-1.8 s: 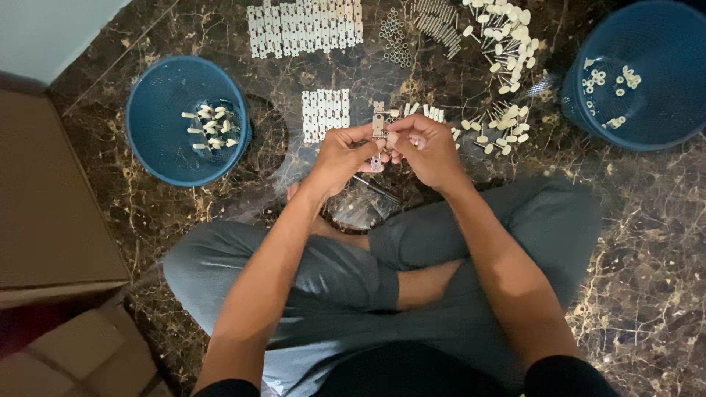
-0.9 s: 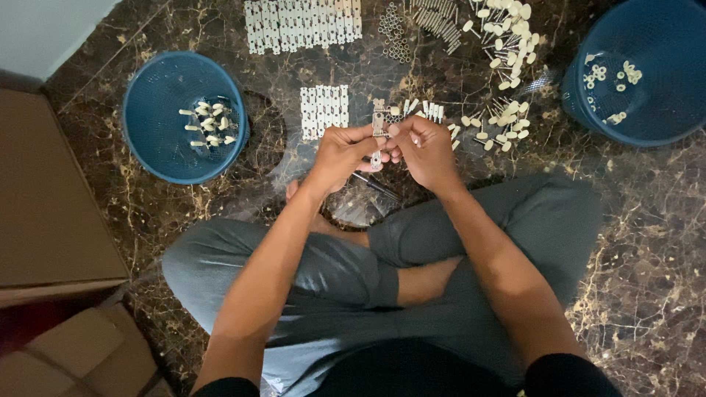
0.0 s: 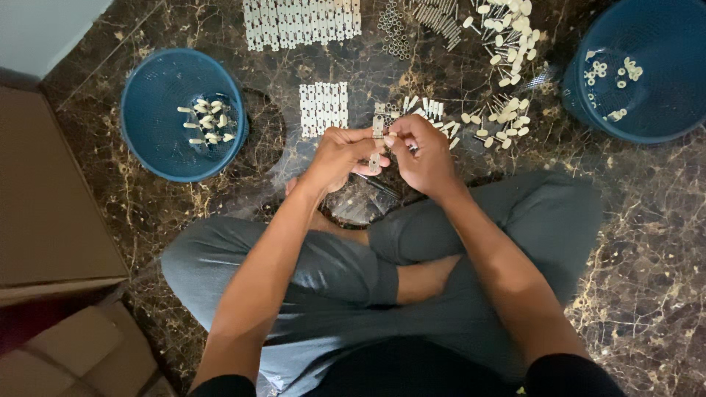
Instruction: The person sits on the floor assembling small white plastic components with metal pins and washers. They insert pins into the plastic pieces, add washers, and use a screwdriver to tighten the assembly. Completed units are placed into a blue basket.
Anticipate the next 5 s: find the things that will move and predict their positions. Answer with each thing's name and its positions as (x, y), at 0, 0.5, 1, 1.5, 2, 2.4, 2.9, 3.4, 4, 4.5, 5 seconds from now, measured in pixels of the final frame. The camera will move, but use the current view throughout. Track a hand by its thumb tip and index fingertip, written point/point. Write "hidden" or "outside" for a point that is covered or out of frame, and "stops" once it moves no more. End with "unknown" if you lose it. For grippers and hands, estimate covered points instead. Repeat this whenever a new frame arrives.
right hand: (390, 137)/(392, 128) (390, 140)/(393, 135) (390, 138)/(390, 138) (388, 139)/(390, 135) (392, 133)/(393, 132) (395, 134)/(393, 134) (396, 133)/(396, 130) (395, 143)/(389, 130) (399, 138)/(395, 140) (389, 140)/(393, 138) (388, 142)/(396, 145)

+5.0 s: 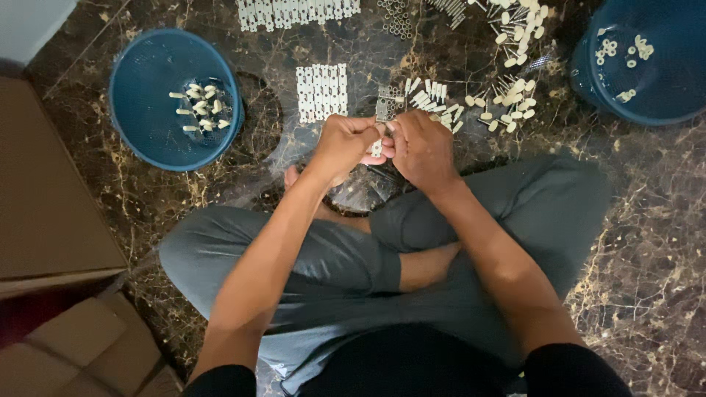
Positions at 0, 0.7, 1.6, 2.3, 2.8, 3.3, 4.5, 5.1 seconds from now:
metal tuner mounting plate: (381, 121) (379, 118) (377, 119) (378, 113) (380, 116) (378, 117) (355, 106) (353, 108)
tuning pin with cream knob: (388, 124) (388, 117) (386, 116) (391, 114) (393, 115) (391, 116) (366, 105) (363, 106)
left hand: (380, 130)/(384, 125) (376, 123)/(384, 119) (378, 121)/(385, 122) (377, 118)/(382, 113) (377, 121)/(381, 114) (374, 123)/(382, 119) (358, 114)/(362, 106) (357, 118)/(356, 109)
right hand: (390, 125)/(398, 129) (394, 117)/(391, 117) (403, 123)/(388, 108) (403, 122)/(395, 119) (400, 118)/(396, 118) (394, 116)/(393, 112) (408, 113)/(401, 111) (453, 91)/(448, 83)

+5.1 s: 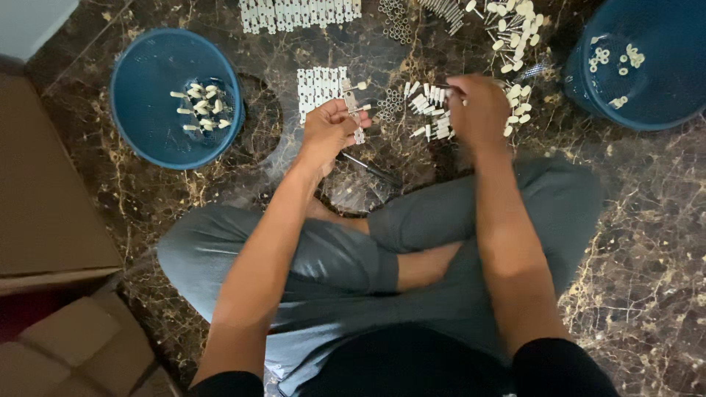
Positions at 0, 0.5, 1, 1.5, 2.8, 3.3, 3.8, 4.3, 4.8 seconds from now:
metal tuner mounting plate: (353, 110) (358, 112) (363, 110) (378, 118) (379, 114) (377, 113) (371, 108) (369, 109) (354, 103)
tuning pin with cream knob: (363, 108) (368, 108) (373, 107) (386, 113) (389, 112) (387, 111) (381, 104) (380, 104) (362, 96)
white plastic tuner post: (419, 131) (415, 134) (402, 126) hidden hidden hidden hidden hidden hidden
left hand: (357, 120)/(356, 111) (361, 122)/(362, 105) (364, 121)/(365, 99) (382, 125)/(388, 100) (385, 127)/(391, 103) (383, 124)/(382, 111) (377, 118)/(378, 107) (373, 120)/(377, 104) (355, 112)/(355, 105)
right hand: (450, 96)/(445, 88) (417, 134)/(415, 131) (406, 129)/(404, 131) (397, 113)/(385, 104) (388, 119)/(383, 115) (387, 120)/(378, 108) (372, 134)/(371, 115) (375, 136)/(375, 104) (398, 116)/(395, 116)

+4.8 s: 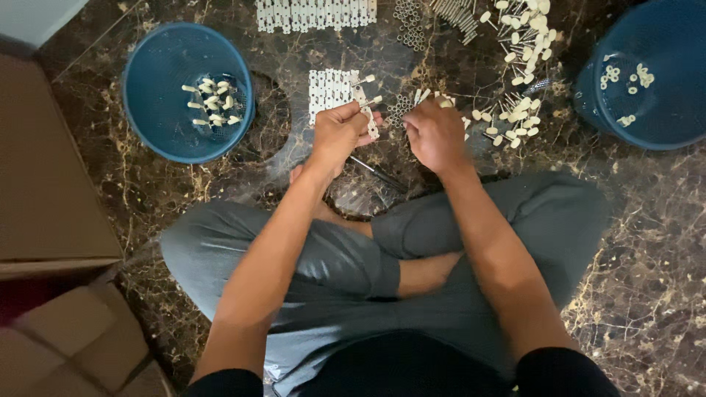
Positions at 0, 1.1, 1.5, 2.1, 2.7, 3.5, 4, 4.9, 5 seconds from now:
metal tuner mounting plate: (365, 107) (369, 106) (369, 108) (378, 114) (383, 115) stops
tuning pin with cream knob: (374, 100) (377, 99) (379, 102) (389, 109) (391, 107) stops
left hand: (366, 115)/(366, 108) (370, 118)/(367, 107) (372, 118)/(367, 107) (374, 128)/(371, 115) (379, 126)/(375, 110) (380, 131)/(378, 112) (384, 122)/(379, 110) stops
right hand: (408, 122)/(405, 122) (403, 126)/(407, 126) (405, 124)/(409, 124) (388, 118)/(385, 117) (386, 120)/(386, 119) (394, 118)/(389, 119) (392, 118)/(391, 117) (406, 120)/(393, 113) (406, 122)/(394, 116)

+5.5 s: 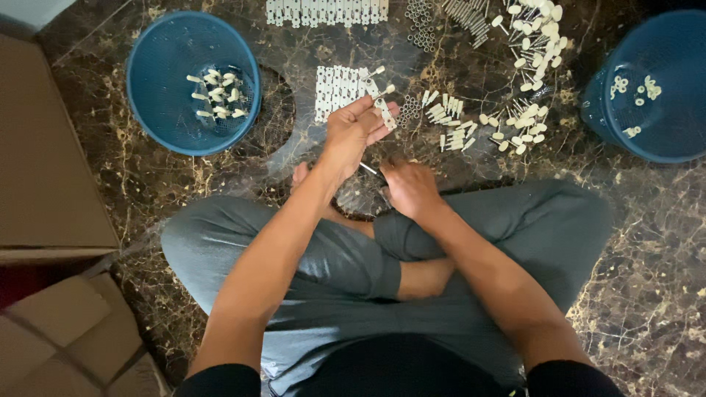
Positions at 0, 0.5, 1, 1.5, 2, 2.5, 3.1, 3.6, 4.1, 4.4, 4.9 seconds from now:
metal tuner mounting plate: (379, 99) (380, 101) (388, 108) (389, 109) (390, 111) stops
tuning pin with cream knob: (387, 90) (388, 92) (400, 105) (401, 105) (402, 106) stops
black-handled screwdriver: (386, 179) (452, 134) (426, 113) (426, 115) (426, 114) (427, 121) (427, 125) stops
left hand: (380, 113)/(376, 99) (379, 110)/(374, 98) (388, 123)/(383, 109) stops
right hand: (383, 188)/(380, 167) (456, 156)/(448, 149) (434, 119)/(426, 111) (434, 124)/(424, 111) (436, 119)/(423, 108) (428, 126)/(426, 115) (423, 128)/(432, 121) (420, 140)/(427, 120) (429, 134)/(432, 121) (427, 137)/(432, 120) (429, 132)/(439, 124)

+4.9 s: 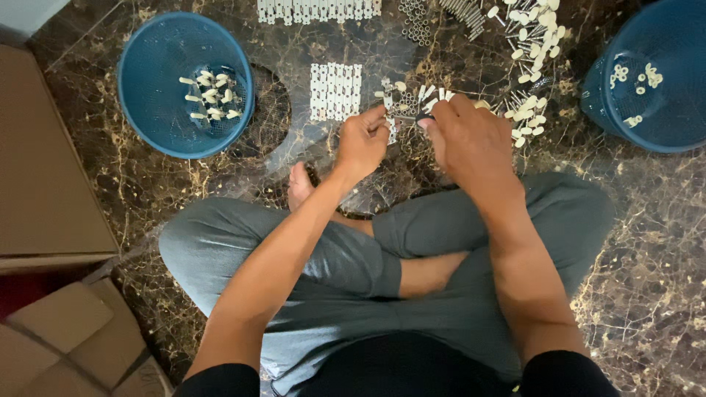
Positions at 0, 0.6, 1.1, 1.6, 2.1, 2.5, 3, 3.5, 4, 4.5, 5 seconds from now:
metal tuner mounting plate: (389, 111) (389, 113) (389, 112) (385, 113) (377, 111) (377, 116) (377, 97) (373, 102) (369, 105) (366, 124) (383, 107)
tuning pin with cream knob: (400, 107) (400, 108) (400, 108) (395, 107) (389, 106) (389, 109) (391, 92) (392, 98) (389, 99) (385, 120) (401, 104)
black-handled screwdriver: (426, 122) (426, 126) (425, 124) (423, 121) (414, 121) (412, 125) (407, 121) (400, 144) (397, 173) (392, 192) (405, 182)
left hand: (386, 123)/(382, 106) (386, 123)/(383, 107) (386, 125)/(383, 108) (385, 127)/(381, 109) (379, 120)/(370, 105) (380, 122)/(370, 110) (384, 111)/(376, 89) (382, 118)/(378, 90) (371, 122)/(371, 92) (374, 139)/(372, 110) (382, 125)/(386, 98)
right hand: (426, 128)/(436, 120) (421, 132)/(428, 113) (427, 134)/(428, 120) (423, 132)/(429, 119) (416, 129)/(425, 126) (418, 132)/(419, 126) (415, 139)/(415, 127) (404, 167)/(418, 148) (395, 194)/(409, 172) (390, 215)/(403, 189) (396, 197)/(411, 187)

